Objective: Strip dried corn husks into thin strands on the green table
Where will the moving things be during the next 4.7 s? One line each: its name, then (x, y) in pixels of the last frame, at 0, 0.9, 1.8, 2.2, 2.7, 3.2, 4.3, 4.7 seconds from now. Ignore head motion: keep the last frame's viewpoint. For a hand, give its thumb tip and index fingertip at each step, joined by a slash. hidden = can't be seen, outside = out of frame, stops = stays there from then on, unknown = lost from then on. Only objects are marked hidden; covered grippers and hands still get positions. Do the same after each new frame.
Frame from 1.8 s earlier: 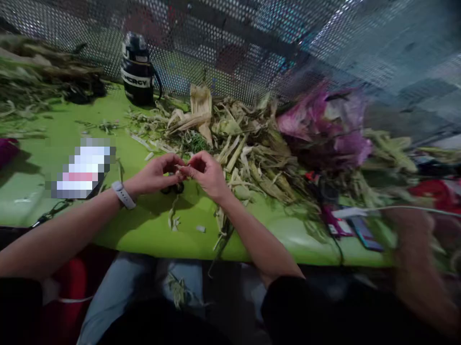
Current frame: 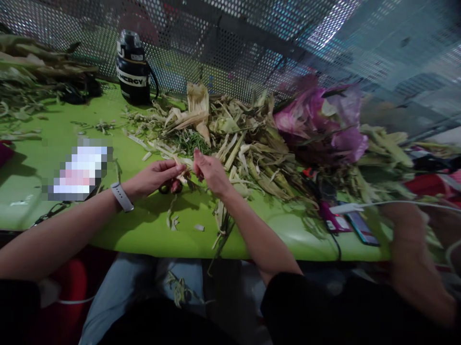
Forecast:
knotted corn husk strands: (184, 173) (183, 165) (180, 168) (176, 152) (181, 156) (176, 160) (187, 174) (186, 184)
left hand: (186, 169)/(185, 178) (185, 163)/(183, 168) (187, 178)/(185, 176) (173, 150)/(177, 153) (174, 158)/(181, 151) (184, 165)/(181, 165) (187, 178)/(189, 177) (187, 177)/(186, 182)
right hand: (192, 152)/(194, 173) (193, 155)/(197, 174) (189, 158)/(201, 173) (184, 162)/(191, 171) (180, 167)/(186, 168) (179, 172)/(181, 172) (189, 157)/(201, 176) (181, 162)/(188, 178)

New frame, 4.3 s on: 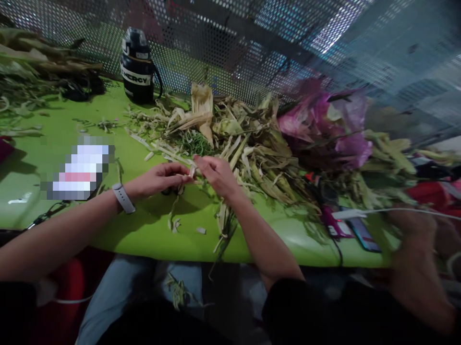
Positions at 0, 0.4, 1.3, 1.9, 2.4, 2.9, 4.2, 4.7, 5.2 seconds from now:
knotted corn husk strands: (190, 175) (189, 186) (193, 165) (183, 165) (184, 167) (186, 179) (186, 175) (184, 163) (181, 160)
left hand: (191, 180)/(193, 178) (191, 178)/(189, 184) (170, 150)/(169, 151) (186, 163)/(189, 152) (187, 166)/(185, 161) unknown
right hand: (193, 158)/(204, 177) (185, 163)/(192, 179) (210, 146)/(207, 162) (197, 161)/(199, 160) (190, 160)/(187, 162) (190, 162)/(189, 166) (191, 157)/(198, 176) (192, 162)/(189, 179) (184, 171)/(183, 181)

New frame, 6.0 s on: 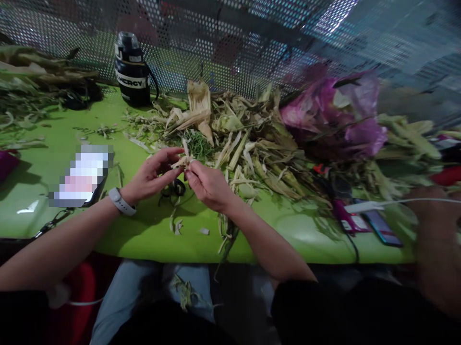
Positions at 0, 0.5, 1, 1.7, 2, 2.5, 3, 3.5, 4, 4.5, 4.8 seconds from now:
knotted corn husk strands: (184, 161) (186, 168) (186, 170) (185, 167) (178, 169) (180, 163) (178, 165) (182, 168) (187, 183) (186, 179) (186, 168)
left hand: (180, 175)/(187, 153) (183, 176)/(194, 160) (183, 175)/(189, 164) (178, 171)/(186, 158) (171, 168)/(172, 155) (172, 157)/(180, 158) (182, 165)/(178, 172) (177, 161)/(181, 170) (192, 182)/(186, 190) (191, 182)/(186, 190) (185, 169)/(184, 171)
right hand: (186, 174)/(186, 179) (189, 177)/(194, 187) (189, 176)/(196, 188) (191, 173)/(200, 182) (187, 167)/(191, 173) (180, 175)/(186, 177) (179, 175)/(189, 186) (186, 162)/(192, 185) (184, 166)/(193, 183) (188, 162)/(198, 178) (198, 151)/(200, 163)

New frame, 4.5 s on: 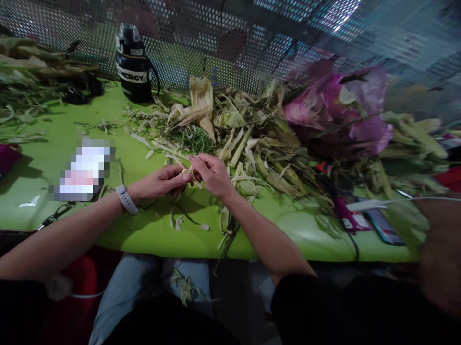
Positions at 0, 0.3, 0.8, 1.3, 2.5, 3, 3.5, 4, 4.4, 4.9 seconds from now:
knotted corn husk strands: (187, 174) (187, 163) (186, 157) (187, 159) (181, 160) (181, 160) (185, 175) (184, 178) (186, 160) (183, 166)
left hand: (192, 177)/(187, 185) (187, 164)/(185, 166) (186, 162)/(184, 165) (185, 165)/(186, 158) (177, 160)/(188, 156) (184, 160)/(182, 164) unknown
right hand: (189, 157)/(199, 174) (200, 146)/(202, 158) (187, 159)/(187, 160) (190, 156)/(191, 160) (186, 160)/(188, 164) (182, 169)/(184, 177) (184, 161)/(179, 163) (182, 168)/(180, 171) (191, 153)/(194, 169) (190, 158)/(198, 174)

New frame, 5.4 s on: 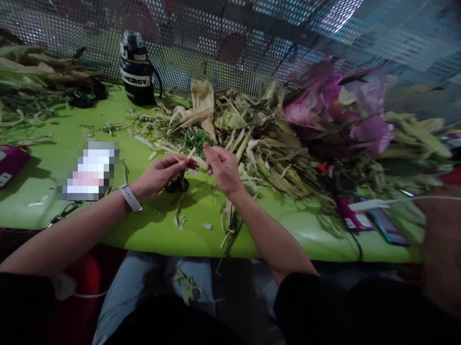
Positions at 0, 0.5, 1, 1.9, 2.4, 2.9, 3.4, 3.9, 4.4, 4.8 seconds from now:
knotted corn husk strands: (193, 160) (182, 162) (194, 159) (210, 146) (184, 187) stops
long pale corn husk strip: hidden hidden hidden (177, 155) (177, 155) (177, 155) (174, 143) (173, 149) (178, 149) (173, 145)
left hand: (188, 163)/(192, 164) (187, 163)/(186, 159) (191, 168)/(195, 162) (160, 135)/(153, 123) (157, 135)/(151, 126) (156, 136)/(155, 130) (165, 136)/(165, 141) (176, 149)/(172, 144) (179, 151)/(179, 151) (158, 133)/(157, 139)
right hand: (202, 149)/(208, 170) (174, 179)/(181, 189) (196, 165)/(200, 177) (215, 145)/(218, 159) (206, 154)/(212, 163) (184, 158)/(188, 157) (183, 147)/(186, 149) (183, 152)/(186, 152) (179, 158)/(181, 159) (191, 153)/(191, 158)

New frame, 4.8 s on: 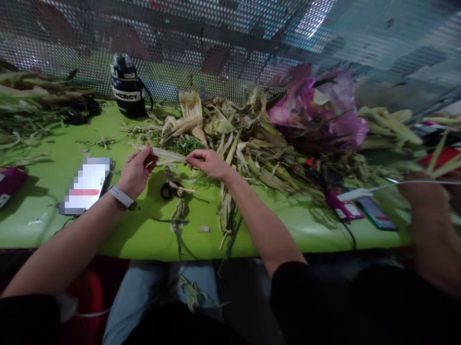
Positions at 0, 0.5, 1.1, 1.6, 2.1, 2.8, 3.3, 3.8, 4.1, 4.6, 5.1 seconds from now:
small black-handled scissors: (169, 185) (169, 185) (171, 185) (175, 173) (171, 174) (181, 163) (190, 163) (196, 156) (194, 153) (192, 163) (191, 162)
long pale corn husk strip: (167, 155) (153, 140) (151, 137) (150, 137) (156, 137) (155, 143) (156, 136) (164, 139) (162, 139) (170, 151) (172, 161)
left hand: (152, 145)/(151, 150) (132, 131)/(130, 140) (132, 132)/(133, 137) (132, 133)/(132, 140) (143, 139)/(140, 140) (146, 142)/(144, 143) (141, 138)/(137, 142) (148, 143)/(144, 145) (149, 144)/(144, 146) (157, 148)/(154, 148) (169, 157)/(164, 150)
right hand: (185, 161)/(186, 165) (214, 143)/(213, 145) (171, 178)/(173, 176) (181, 178)/(182, 173) (177, 177)/(186, 176) (186, 172)/(190, 169) (188, 171)/(193, 165) (184, 154)/(191, 161) (183, 154)/(193, 161) (187, 164)/(194, 164) (191, 158)/(192, 164)

